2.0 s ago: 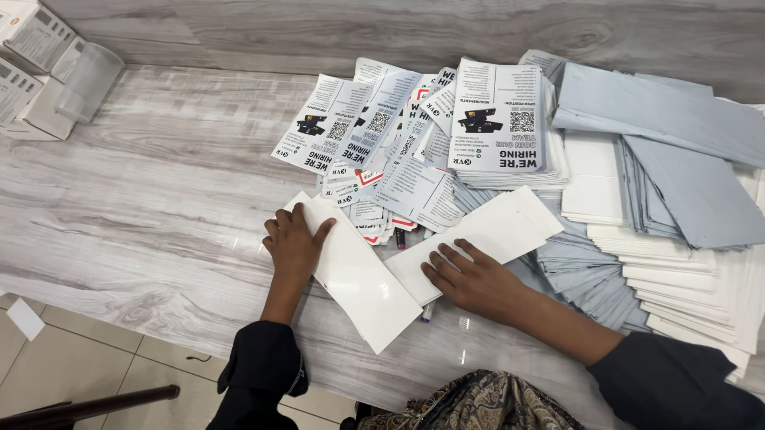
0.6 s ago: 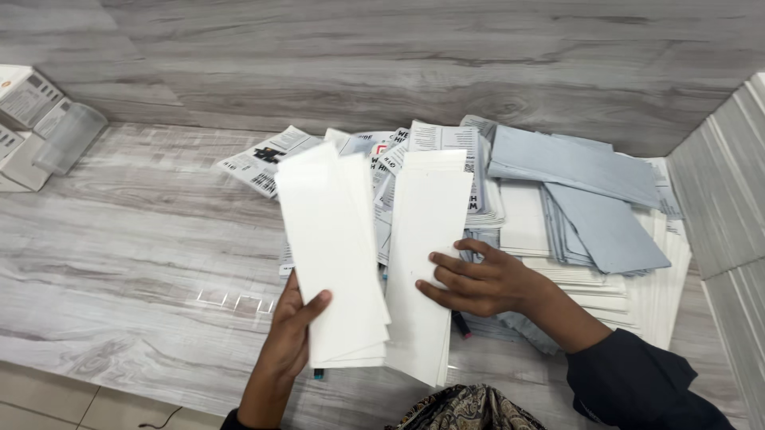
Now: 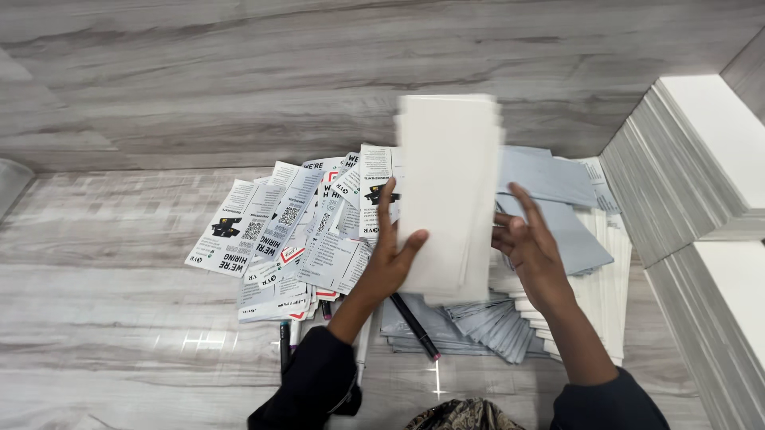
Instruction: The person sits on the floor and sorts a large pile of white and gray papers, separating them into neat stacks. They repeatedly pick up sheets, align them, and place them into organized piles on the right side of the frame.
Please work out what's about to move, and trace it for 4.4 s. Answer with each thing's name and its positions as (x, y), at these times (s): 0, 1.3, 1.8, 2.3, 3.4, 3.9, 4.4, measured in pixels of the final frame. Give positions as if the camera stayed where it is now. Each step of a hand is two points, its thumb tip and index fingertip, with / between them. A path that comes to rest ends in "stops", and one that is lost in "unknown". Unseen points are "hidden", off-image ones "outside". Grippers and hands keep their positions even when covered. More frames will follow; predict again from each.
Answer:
bundle of white envelopes: (447, 197) (546, 201) outside outside stops
bunch of gray envelopes: (574, 239) (574, 239) (574, 239) (574, 239) (483, 211) (466, 214) (463, 220)
left hand: (428, 231)/(398, 184) (550, 253)/(508, 211) outside (657, 334)/(673, 311) (415, 237)/(448, 223) (440, 254)/(448, 247) (463, 273)/(443, 270)
right hand: (509, 222)/(511, 196) (528, 287)/(620, 233) outside outside (554, 240)/(559, 227) (493, 257)/(507, 224) (483, 256)/(479, 230)

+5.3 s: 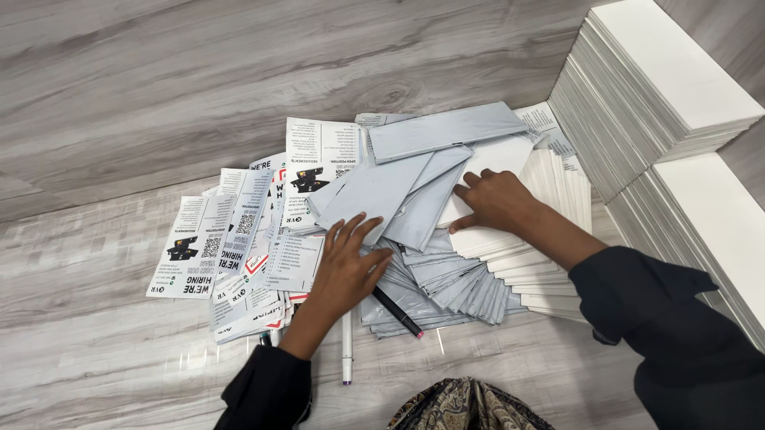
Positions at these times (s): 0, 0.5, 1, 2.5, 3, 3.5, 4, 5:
bundle of white envelopes: (484, 225) (483, 232) (479, 216) (490, 173) outside outside outside outside
left hand: (389, 263)/(388, 255) (454, 273)/(445, 245) (432, 230)/(449, 231) (483, 207)/(446, 180) (727, 294)/(690, 239) outside/(698, 245) (541, 276)/(535, 210) (483, 241)/(493, 202)
right hand: (454, 234)/(464, 192) (464, 224)/(460, 199) (477, 231)/(457, 210) (478, 235)/(538, 192) (718, 325)/outside outside (653, 295)/(665, 282) (576, 274)/(581, 256)

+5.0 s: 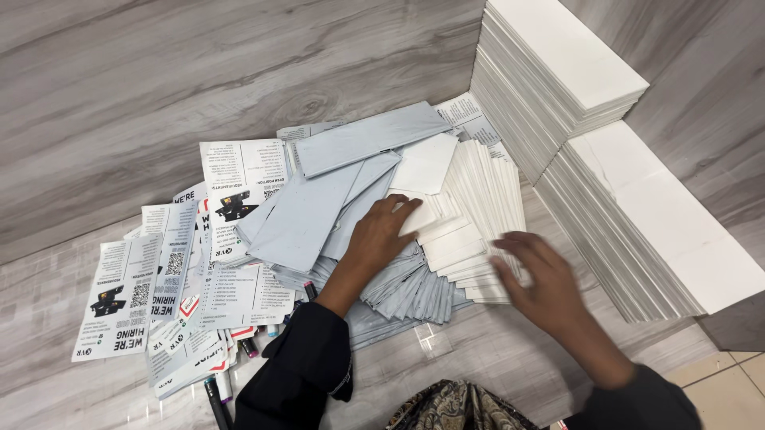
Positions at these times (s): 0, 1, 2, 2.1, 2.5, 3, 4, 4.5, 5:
bundle of white envelopes: (445, 233) (440, 235) (421, 254) (434, 271) (455, 182) (421, 174) (546, 185) (686, 213) (672, 192)
left hand: (415, 238)/(419, 200) (414, 223)/(399, 184) (438, 316)/(444, 269) (443, 354)/(447, 288) (449, 225)/(421, 180) (427, 203)/(394, 162) (548, 229)/(501, 189) (668, 291)/(686, 235) (654, 278)/(659, 205)
right hand: (498, 257)/(501, 239) (433, 215)/(437, 179) (460, 273)/(468, 242) (474, 296)/(484, 257) (469, 265)/(497, 199) (428, 218)/(457, 176) (523, 272)/(617, 221) (670, 288)/(736, 258) (679, 278)/(720, 241)

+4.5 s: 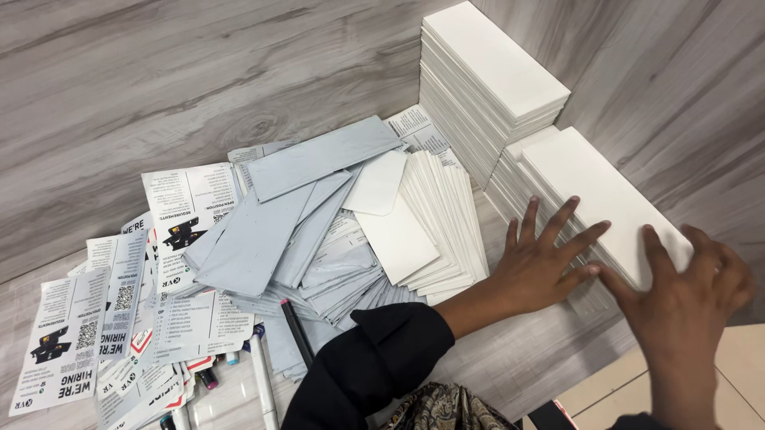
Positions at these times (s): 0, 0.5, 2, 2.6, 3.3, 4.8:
bundle of white envelopes: (604, 205) (588, 189) (596, 202) stops
bundle of white envelopes: (404, 236) (404, 236) (412, 235) (440, 263) (386, 177) (439, 191)
left hand: (602, 277)/(611, 225) (588, 267)/(585, 200) (421, 263)/(406, 230) (414, 253)/(377, 227) (412, 220)/(359, 171) (439, 216)/(406, 170)
right hand: (603, 275)/(652, 241) (603, 265)/(633, 228) (414, 237)/(442, 215) (467, 284)/(478, 271) (418, 248)/(431, 196) (437, 239)/(462, 195)

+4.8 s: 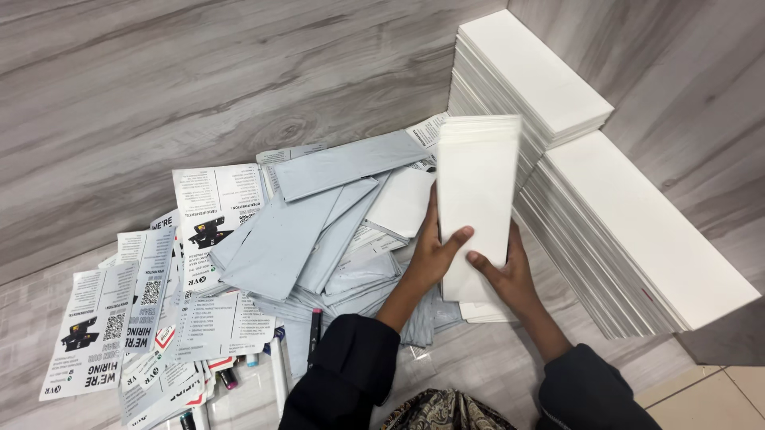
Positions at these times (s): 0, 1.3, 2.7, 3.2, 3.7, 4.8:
bundle of white envelopes: (476, 205) (675, 189) (675, 217) stops
bundle of white envelopes: (488, 311) (488, 311) (488, 311) (473, 242) (485, 245) (508, 226)
left hand: (475, 230)/(443, 182) (659, 226)/(618, 172) (450, 208)/(452, 192) (453, 241)/(449, 228) (464, 244)/(449, 228) (493, 240)/(476, 216)
right hand: (470, 253)/(497, 210) outside (497, 113)/(538, 63) (474, 253)/(505, 233) (495, 238)/(500, 236) (480, 270)/(505, 226)

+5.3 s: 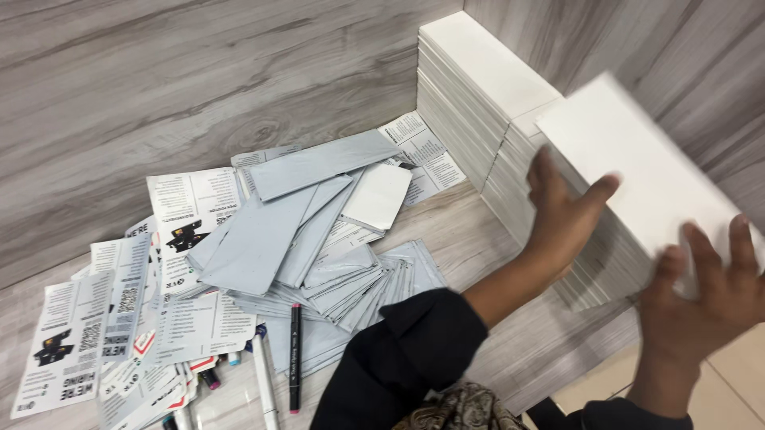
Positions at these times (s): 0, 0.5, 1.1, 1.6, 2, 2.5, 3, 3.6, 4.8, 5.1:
bundle of white envelopes: (646, 179) (599, 158) (569, 148) (610, 171) stops
left hand: (613, 180)/(546, 155) (586, 180)/(534, 142) (485, 158)/(467, 140) (496, 139)/(476, 119) (568, 161)/(536, 92) (541, 105)/(520, 70) (561, 123)/(547, 90) (505, 87)/(501, 62) (539, 94)/(541, 69) (503, 100)/(504, 81)
right hand: (669, 242)/(687, 230) (632, 246)/(625, 201) (474, 95)/(481, 63) (558, 186)/(575, 129) (612, 244)/(609, 185) (586, 211)/(589, 164) (582, 181)/(588, 137) (624, 262)/(626, 224) (616, 249)/(629, 199) (634, 269)/(654, 240)

